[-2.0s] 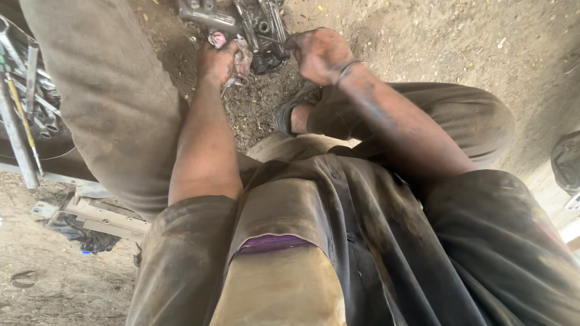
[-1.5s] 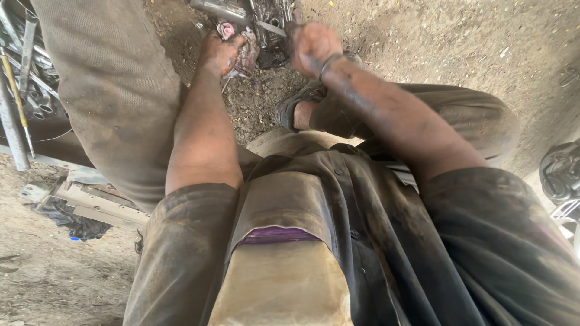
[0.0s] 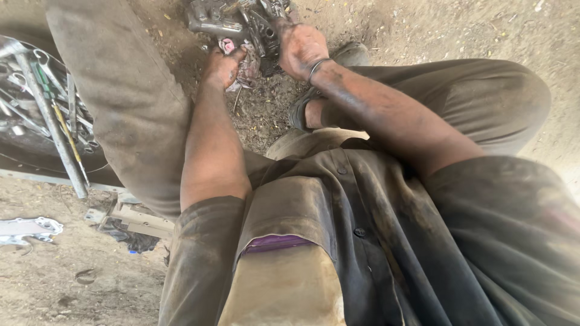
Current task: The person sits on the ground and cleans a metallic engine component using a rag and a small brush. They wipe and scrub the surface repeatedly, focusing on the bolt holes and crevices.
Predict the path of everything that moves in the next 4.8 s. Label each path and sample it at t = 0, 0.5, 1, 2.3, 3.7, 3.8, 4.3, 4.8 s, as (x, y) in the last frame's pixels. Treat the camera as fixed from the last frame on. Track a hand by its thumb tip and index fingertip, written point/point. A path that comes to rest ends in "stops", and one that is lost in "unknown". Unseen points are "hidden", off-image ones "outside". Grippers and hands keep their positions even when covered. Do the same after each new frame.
yellow-handled scraping knife: (272, 15) (277, 43) (270, 50) (268, 34) (257, 6) (259, 12) (262, 12) (266, 13)
left hand: (243, 51)/(236, 49) (242, 50)/(238, 50) (237, 49)/(231, 47) (233, 48)/(226, 44) (237, 51)/(227, 46) (236, 49)/(226, 46) (233, 55)/(224, 52) (238, 55)/(227, 52)
right hand: (294, 42)/(286, 23) (289, 58)/(290, 50) (285, 68)/(270, 40) (283, 53)/(288, 56) (271, 10)/(253, 6) (282, 11)/(267, 6) (279, 18)/(265, 14) (286, 15)/(272, 10)

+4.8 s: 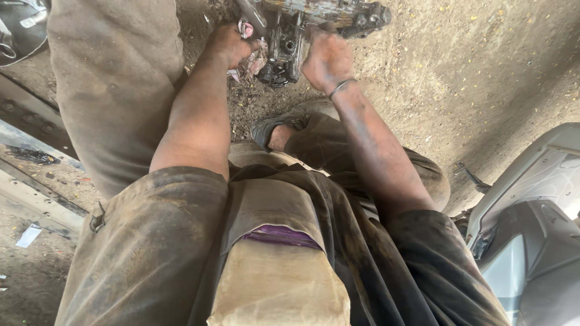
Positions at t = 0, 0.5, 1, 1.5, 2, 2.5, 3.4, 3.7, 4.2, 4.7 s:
yellow-handled scraping knife: (307, 33) (309, 34) (310, 36) (300, 38) (315, 44) (305, 38) (314, 22) (311, 26) (307, 35) (302, 45)
right hand: (322, 45)/(312, 34) (312, 13)/(321, 20) (316, 48)/(314, 44) (307, 56)/(310, 54) (320, 48)/(312, 50) (307, 45)/(304, 48) (326, 30)/(321, 32) (326, 40)/(330, 40) (325, 36)/(322, 39) (316, 49)/(320, 59)

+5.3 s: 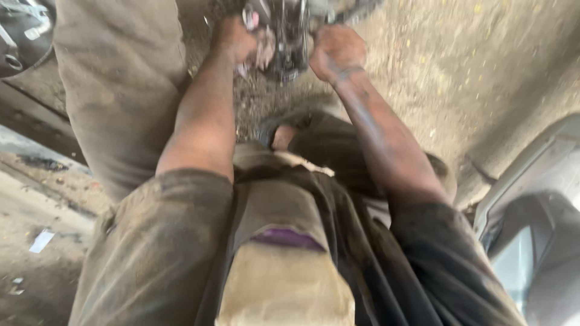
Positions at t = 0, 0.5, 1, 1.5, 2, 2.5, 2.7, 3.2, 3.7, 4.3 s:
dirty pink and white rag: (262, 43) (265, 56) (262, 53) (265, 46) (263, 50) (262, 46) (263, 44) (262, 40) (269, 53) (270, 60)
yellow-handled scraping knife: (306, 44) (308, 42) hidden hidden hidden hidden (302, 27) (318, 30) (333, 34) hidden
greasy metal engine component: (295, 20) (297, 30) (292, 29) (292, 25) (291, 27) (287, 28) (285, 27) (286, 23) (294, 25) (289, 29)
left hand: (264, 36)/(255, 33) (268, 40)/(255, 33) (265, 41)/(255, 33) (263, 36)/(254, 30) (264, 36)/(257, 30) (262, 37)/(256, 31) (260, 30)/(250, 21) (261, 28)/(251, 24) (272, 32)/(257, 43) (273, 37)/(258, 58)
right hand: (320, 40)/(315, 40) (320, 47)/(322, 51) (329, 41)/(324, 43) (316, 40)/(317, 41) (322, 38)/(321, 40) (320, 36)/(323, 34) (315, 37)/(317, 39) (318, 25)/(314, 21) (335, 41)/(334, 26) (318, 24)/(311, 21)

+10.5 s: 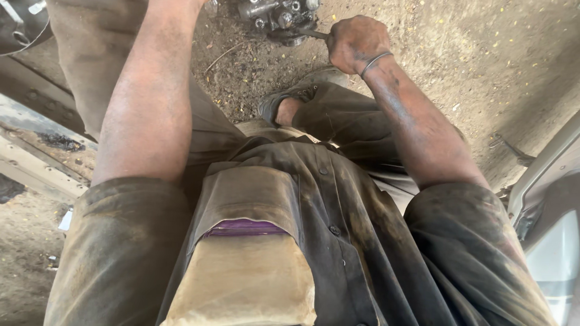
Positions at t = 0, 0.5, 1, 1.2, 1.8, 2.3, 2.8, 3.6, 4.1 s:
dirty pink and white rag: hidden (285, 12) (286, 16) (287, 14) (253, 11) outside outside outside outside
yellow-handled scraping knife: (322, 35) (309, 37) (306, 41) (311, 39) (324, 34) (334, 25) (345, 15) outside outside
greasy metal engine component: hidden (302, 13) (302, 18) (303, 13) outside stops
right hand: (338, 44)/(342, 50) (334, 54)/(336, 55) (326, 52)/(329, 55) (305, 48)/(313, 56) (331, 40)/(334, 48) (289, 44)/(287, 40) (346, 23)/(341, 24) outside outside

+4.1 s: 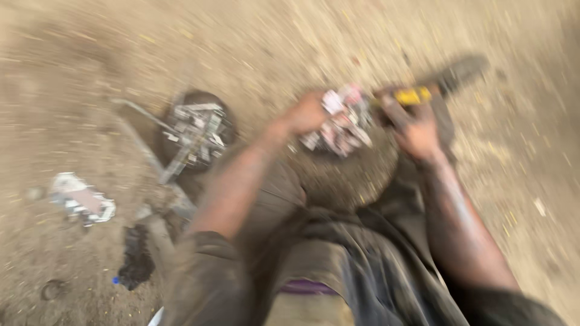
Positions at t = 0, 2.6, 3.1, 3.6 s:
dirty pink and white rag: (341, 121) hidden (302, 117) (298, 116)
yellow-handled scraping knife: (403, 98) (374, 140) (382, 139) (383, 139)
right hand: (388, 99)/(380, 95) (372, 138)/(373, 136) (372, 141)/(372, 136) (383, 139)/(385, 136)

